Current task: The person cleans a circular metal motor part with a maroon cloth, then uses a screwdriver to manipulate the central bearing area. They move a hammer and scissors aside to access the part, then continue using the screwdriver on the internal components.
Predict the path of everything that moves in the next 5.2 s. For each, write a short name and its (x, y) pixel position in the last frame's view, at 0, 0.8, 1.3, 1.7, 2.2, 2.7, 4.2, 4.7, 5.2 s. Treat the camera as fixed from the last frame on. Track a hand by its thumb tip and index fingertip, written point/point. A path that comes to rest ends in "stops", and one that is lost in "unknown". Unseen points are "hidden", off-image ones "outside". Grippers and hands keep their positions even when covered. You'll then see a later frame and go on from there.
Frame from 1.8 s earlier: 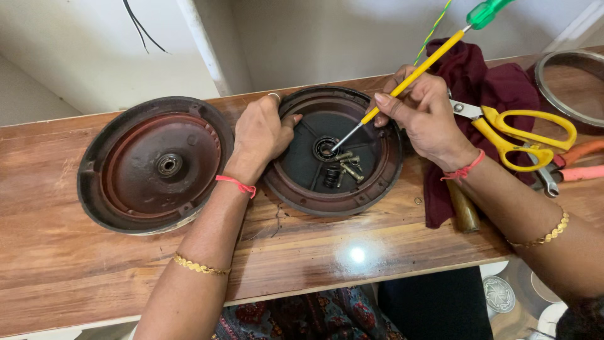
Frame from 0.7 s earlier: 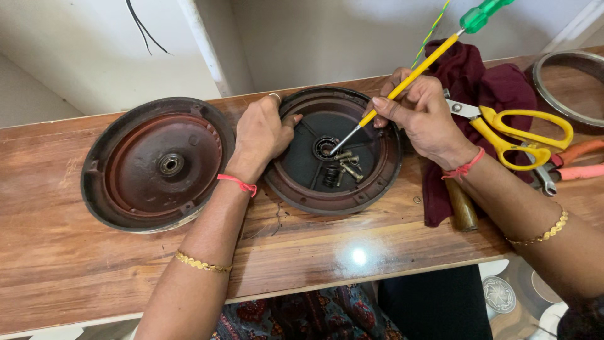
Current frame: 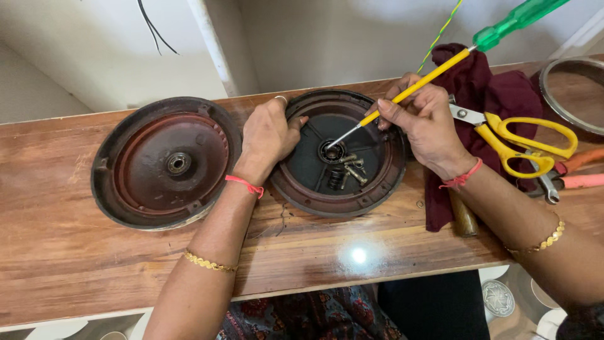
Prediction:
yellow screwdriver with green handle: (444, 68) (430, 71) (427, 75) (438, 72) (429, 74) (428, 77) (424, 79) (445, 56) (404, 124)
left hand: (303, 118)/(291, 109) (305, 119)/(290, 110) (305, 119)/(290, 111) (305, 120)/(289, 113) (305, 120)/(290, 110) (306, 120)/(291, 110) (307, 120)/(290, 113) (301, 121)/(279, 102) (293, 119)/(270, 113)
right hand: (381, 104)/(389, 102) (381, 108)/(389, 104) (383, 109)/(392, 106) (389, 100)/(401, 99) (384, 105)/(391, 103) (387, 109)/(394, 104) (389, 110)/(395, 105) (433, 98)/(422, 83) (400, 142)/(399, 119)

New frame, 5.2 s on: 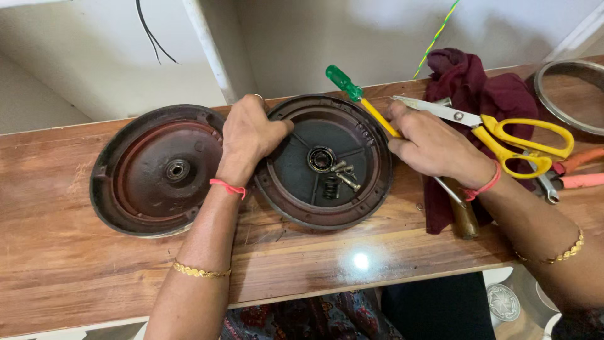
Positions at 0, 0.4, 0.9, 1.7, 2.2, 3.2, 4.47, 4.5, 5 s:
yellow screwdriver with green handle: (389, 128) (396, 146) (409, 190) stops
round motor cover with dark ribbed center: (323, 161) (314, 149) (320, 151) (334, 158) (335, 157) (337, 160) stops
yellow-handled scissors: (494, 132) (494, 132) (509, 130) (468, 122) (448, 121) (437, 137) (424, 118) stops
left hand: (287, 124)/(265, 119) (275, 116)/(254, 106) (281, 115)/(262, 104) (292, 124)/(273, 112) (304, 121)/(282, 117) (308, 126)/(288, 110) (333, 160)/(300, 96) (333, 161)/(300, 96) (331, 159)/(303, 102)
right hand: (393, 144)/(392, 121) (396, 165)/(409, 145) (419, 123)/(428, 99) (374, 148)/(375, 138) (363, 157)/(367, 151) (358, 153)/(369, 148) (360, 157)/(356, 153) stops

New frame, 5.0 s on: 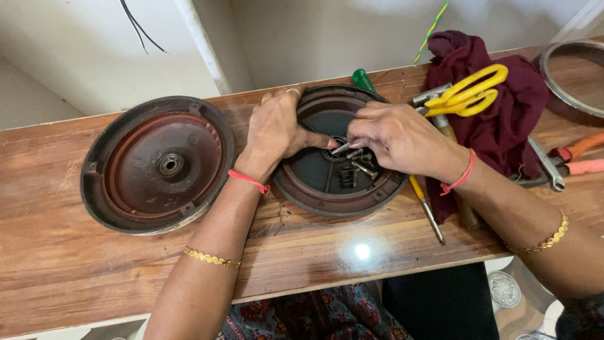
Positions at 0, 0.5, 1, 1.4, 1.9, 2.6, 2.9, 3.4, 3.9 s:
yellow-handled scissors: (435, 106) (446, 112) (445, 118) (451, 123) (458, 124) stops
left hand: (332, 150)/(302, 90) (333, 151)/(303, 87) (333, 150)/(300, 89) (332, 149)/(300, 89) (328, 142)/(319, 104) (335, 156)/(337, 148) (331, 156)/(338, 151) (329, 154)/(338, 150) (329, 146)/(332, 136)
right hand: (367, 147)/(362, 142) (374, 147)/(369, 142) (376, 145)/(374, 141) (379, 148)/(372, 146) (378, 123)/(375, 116) (376, 119)/(375, 111) stops

